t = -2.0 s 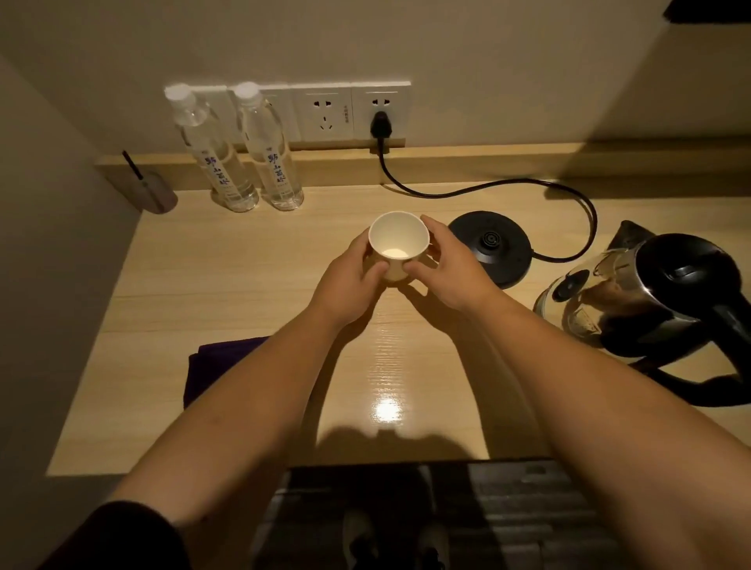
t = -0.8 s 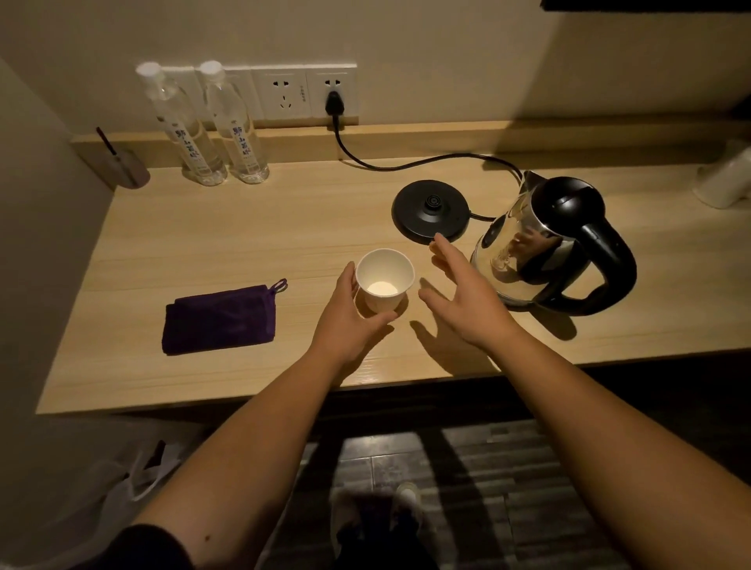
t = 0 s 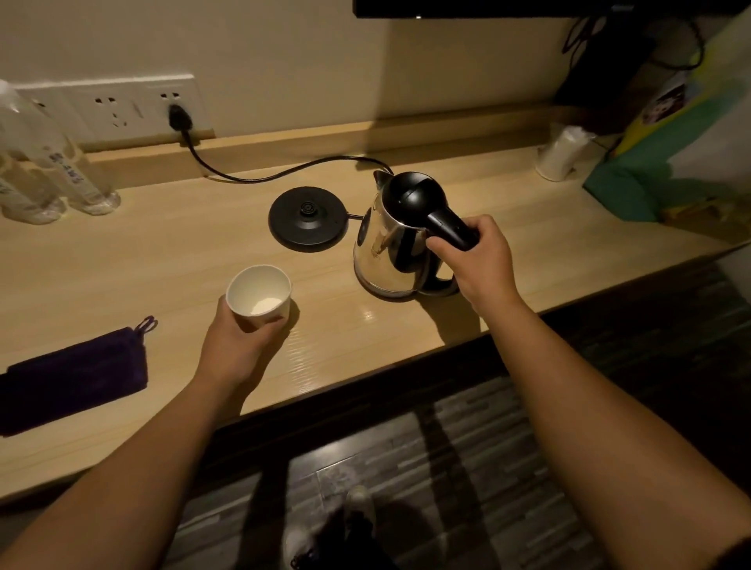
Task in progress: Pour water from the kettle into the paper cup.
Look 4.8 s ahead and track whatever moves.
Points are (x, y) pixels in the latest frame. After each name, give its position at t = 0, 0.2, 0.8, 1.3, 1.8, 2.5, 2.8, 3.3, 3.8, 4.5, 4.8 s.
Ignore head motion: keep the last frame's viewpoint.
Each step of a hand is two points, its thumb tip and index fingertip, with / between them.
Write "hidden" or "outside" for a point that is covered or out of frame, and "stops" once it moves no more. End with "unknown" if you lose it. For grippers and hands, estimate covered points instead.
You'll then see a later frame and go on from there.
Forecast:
steel electric kettle with black handle: (405, 237) (395, 231) (357, 267) (353, 267) (358, 262) (358, 256) (357, 254) (357, 250) (358, 248) (379, 257) (420, 240)
right hand: (427, 240)/(453, 224) (426, 234)/(449, 210) (352, 253)/(334, 215) (314, 252)/(295, 219) (299, 245)/(292, 219) (291, 244)/(283, 219) (287, 240)/(279, 216) (281, 237)/(275, 212) (282, 237)/(276, 211) (403, 244)/(402, 207) (439, 242)/(461, 215)

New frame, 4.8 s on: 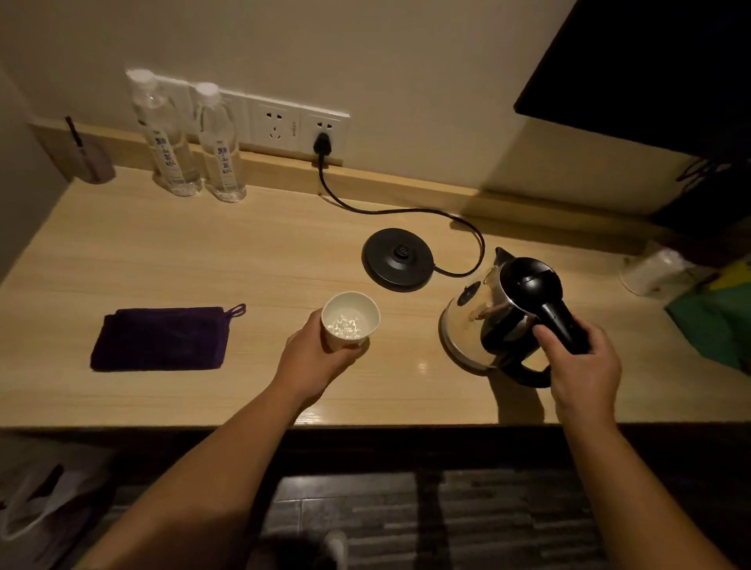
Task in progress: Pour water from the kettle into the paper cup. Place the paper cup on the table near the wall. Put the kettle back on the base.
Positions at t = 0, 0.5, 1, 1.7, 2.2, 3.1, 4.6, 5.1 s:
white paper cup: (350, 321) (350, 321) (351, 320) (316, 211) (312, 204) stops
steel electric kettle with black handle: (507, 315) (507, 312) (507, 312) (507, 312) (507, 312) (507, 312) (423, 215) (420, 212)
left hand: (367, 346)/(339, 307) (368, 347)/(342, 308) (361, 348)/(342, 306) (314, 234)/(305, 202) (310, 225)/(299, 196) (335, 318)/(318, 290) stops
right hand: (538, 327)/(566, 309) (543, 328)/(584, 305) (360, 345)/(369, 306) (321, 232)/(325, 198) (319, 225)/(321, 192) (505, 279)/(525, 247) (446, 221)/(472, 206) (443, 218)/(468, 203)

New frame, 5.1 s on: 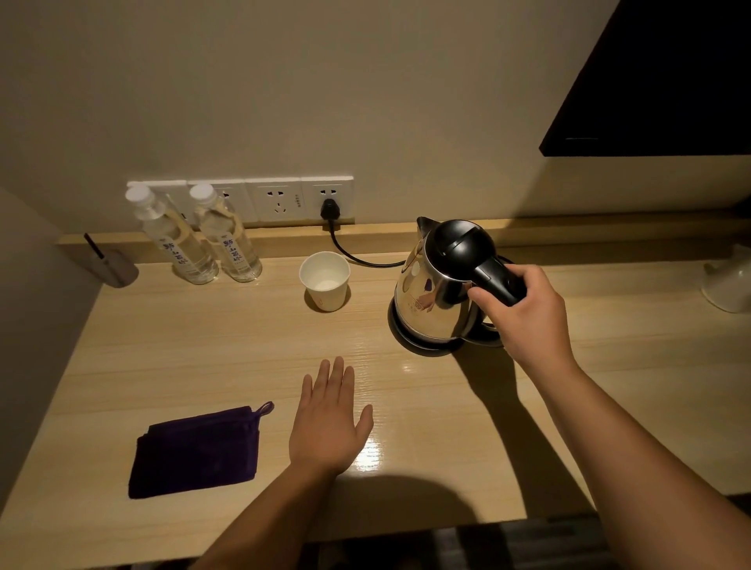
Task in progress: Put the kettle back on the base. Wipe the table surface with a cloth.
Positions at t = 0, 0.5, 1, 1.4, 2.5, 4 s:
purple cloth: (195, 451) (195, 451) (195, 451) (195, 451) (195, 451) (107, 299)
left hand: (367, 402)/(348, 363) (367, 402)/(348, 363) (367, 402)/(348, 363) (366, 402)/(347, 363) (112, 487)/(54, 464) (52, 472)/(14, 479)
right hand: (472, 293)/(499, 270) (472, 299)/(498, 275) (466, 295)/(491, 273) (465, 295)/(489, 268) (186, 476)/(196, 416) (108, 320)/(99, 300)

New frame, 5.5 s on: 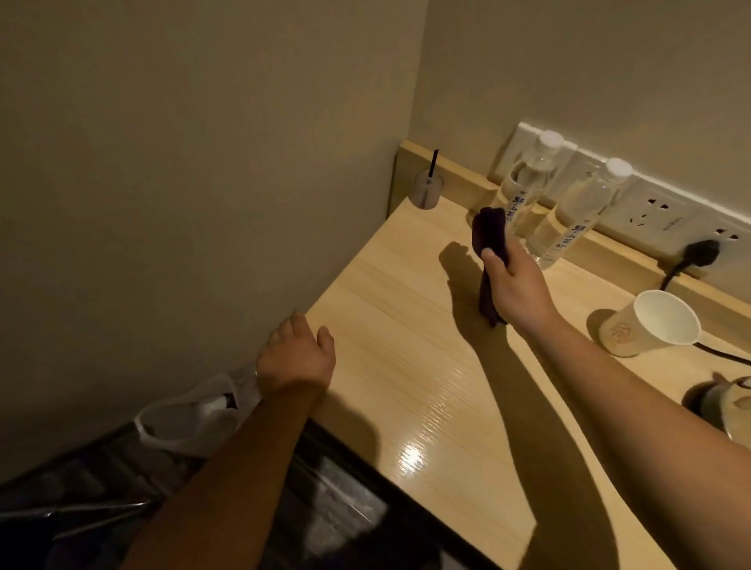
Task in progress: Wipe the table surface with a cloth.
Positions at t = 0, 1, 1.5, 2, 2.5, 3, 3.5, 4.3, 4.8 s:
purple cloth: (489, 259) (476, 485) (533, 429) (523, 297) (568, 517) outside (604, 395) outside outside
left hand: (321, 330)/(293, 315) (321, 328)/(297, 319) (321, 328)/(296, 321) (320, 327)/(294, 314) (321, 327)/(288, 316) (453, 419)/(421, 376) stops
right hand: (485, 250)/(486, 227) (456, 520)/(447, 467) (563, 401)/(535, 388) (509, 317)/(504, 285) (543, 557)/(536, 499) outside (623, 416)/(613, 369) outside/(624, 569) outside

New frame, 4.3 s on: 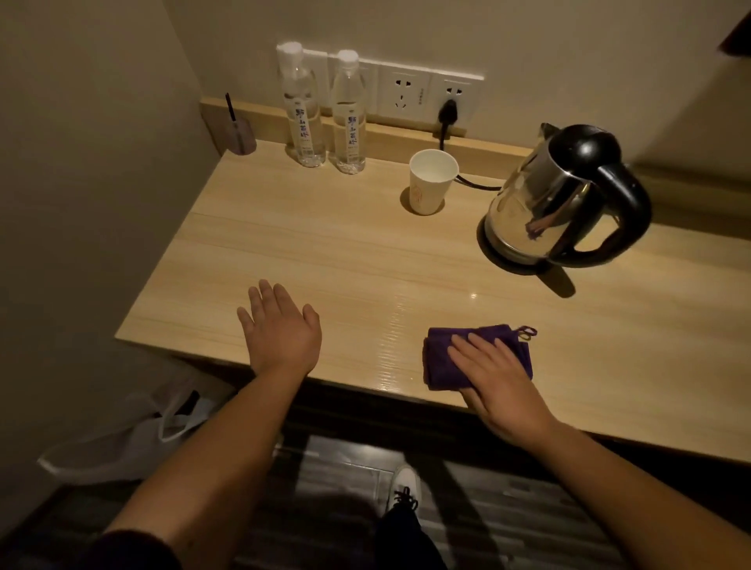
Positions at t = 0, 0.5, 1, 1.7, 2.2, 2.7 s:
purple cloth: (469, 356) (479, 413) (430, 369) (349, 321) (304, 344) (317, 274)
left hand: (304, 306)/(271, 287) (305, 308)/(271, 287) (338, 268)/(332, 251) (303, 309)/(323, 282) (261, 314)/(265, 307) (264, 286)/(278, 277)
right hand: (463, 392)/(449, 349) (471, 439)/(459, 398) (418, 343)/(403, 354) (330, 319)/(343, 286) (356, 375)/(351, 363) (359, 298)/(360, 286)

